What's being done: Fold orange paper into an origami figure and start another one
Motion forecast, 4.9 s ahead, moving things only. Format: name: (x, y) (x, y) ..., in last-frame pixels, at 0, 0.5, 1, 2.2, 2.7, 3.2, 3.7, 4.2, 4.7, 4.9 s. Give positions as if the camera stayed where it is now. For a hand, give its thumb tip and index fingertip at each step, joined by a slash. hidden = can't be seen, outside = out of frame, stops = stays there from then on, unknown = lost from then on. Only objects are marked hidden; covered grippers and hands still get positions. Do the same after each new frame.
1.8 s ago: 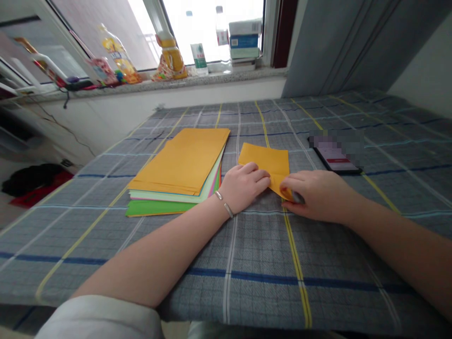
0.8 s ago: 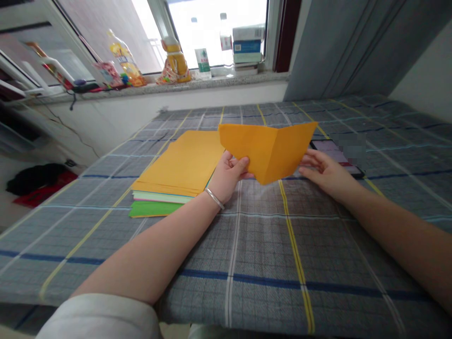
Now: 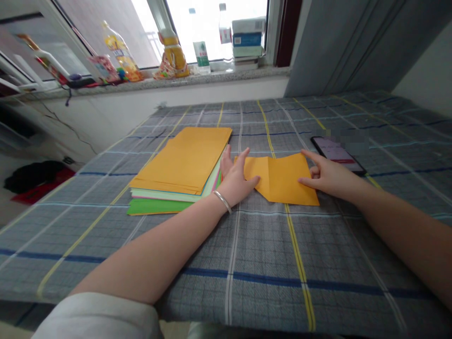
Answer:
left hand: (258, 178)/(248, 151) (270, 195)/(265, 172) (271, 197)/(272, 174) (268, 196)/(279, 182) (268, 192)/(277, 178) (279, 201)/(274, 176) (274, 198)/(275, 177) (278, 201)/(275, 177) (275, 198)/(277, 177) (272, 190)/(274, 170)
right hand: (299, 179)/(300, 151) (313, 178)/(291, 174) (320, 193)/(289, 177) (300, 194)/(293, 198) (292, 181)/(296, 186) (289, 181)/(299, 186) (289, 181)/(295, 184) (289, 181)/(295, 184) (288, 177)/(292, 180) (289, 168)/(291, 171)

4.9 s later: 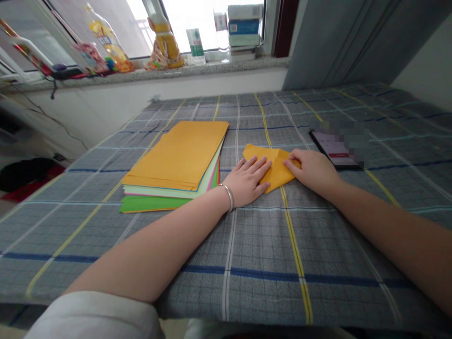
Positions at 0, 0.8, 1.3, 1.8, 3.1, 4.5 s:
left hand: (270, 185)/(271, 165) (273, 188)/(275, 169) (273, 184)/(277, 170) (278, 179)/(278, 165) (276, 182)/(281, 168) (272, 191)/(278, 168)
right hand: (286, 163)/(289, 166) (286, 165)/(289, 168) (286, 166)/(289, 168) (285, 166)/(289, 169) (285, 193)/(273, 194) (293, 190)/(279, 193)

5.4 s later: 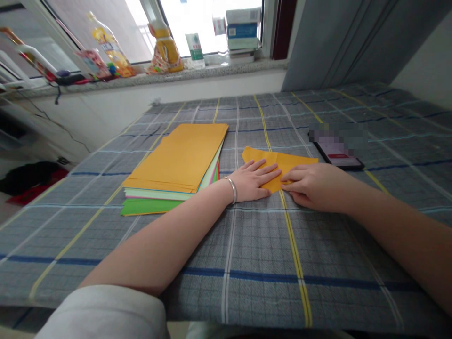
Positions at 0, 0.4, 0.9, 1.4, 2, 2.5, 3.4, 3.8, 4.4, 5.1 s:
right hand: (290, 192)/(285, 194) (294, 187)/(294, 189) (311, 177)/(321, 187) (293, 178)/(296, 180) (283, 187)/(273, 184) (284, 178)/(282, 180) (282, 174)/(279, 177) (283, 175)/(279, 177) (286, 172)/(281, 172) (280, 177)/(278, 181)

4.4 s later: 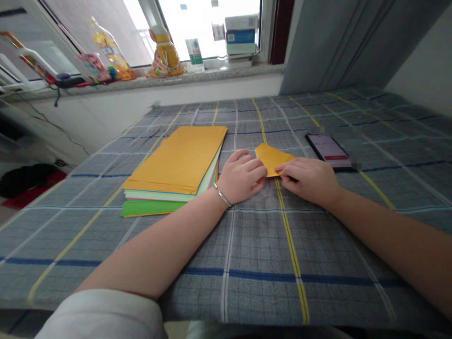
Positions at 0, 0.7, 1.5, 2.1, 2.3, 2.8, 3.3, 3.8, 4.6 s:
folded orange paper: (273, 162) (276, 161) (271, 162) (267, 161) (266, 161) (263, 161) (267, 164) (269, 166) (272, 175)
left hand: (264, 175)/(261, 177) (272, 177)/(267, 178) (267, 178)/(265, 179) (252, 174)/(249, 176) (248, 171)/(244, 174) (238, 172)/(238, 173) (241, 172)/(242, 170) (264, 184)/(264, 168) (255, 182)/(257, 179)
right hand: (284, 173)/(279, 173) (278, 178)/(276, 181) (292, 172)/(288, 177) (303, 167)/(297, 168) (304, 167)/(297, 165) (306, 164)/(299, 163) (291, 170)/(285, 154) (293, 170)/(277, 162) (300, 168)/(288, 165)

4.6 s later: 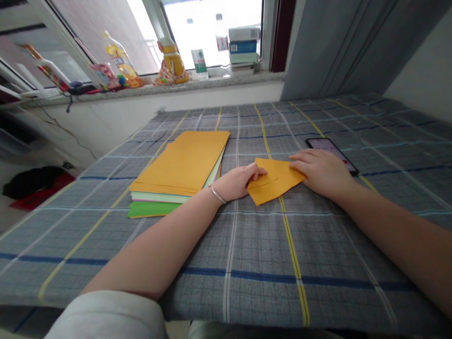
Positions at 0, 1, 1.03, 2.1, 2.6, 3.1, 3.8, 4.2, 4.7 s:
left hand: (256, 186)/(258, 182) (261, 188)/(261, 177) (262, 191)/(262, 177) (262, 192)/(263, 187) (254, 180)/(248, 183) (262, 187)/(258, 188) (257, 185)/(250, 187) (257, 179)/(247, 182) (253, 177)/(247, 180)
right hand: (301, 172)/(289, 169) (284, 190)/(288, 188) (283, 191)/(286, 188) (303, 181)/(298, 183) (306, 177)/(306, 181) (290, 187)/(282, 180) (290, 184)/(287, 186) (292, 176)/(291, 177) (289, 174)/(290, 175)

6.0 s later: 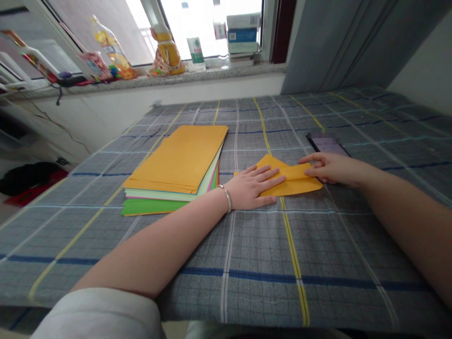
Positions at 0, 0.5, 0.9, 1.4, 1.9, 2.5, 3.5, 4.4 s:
right hand: (302, 170)/(297, 164) (310, 183)/(313, 179) (307, 180)/(314, 181) (312, 180)/(320, 189) (286, 172)/(285, 164) (279, 177)/(279, 166) (283, 179)/(279, 166) (304, 178)/(297, 170)

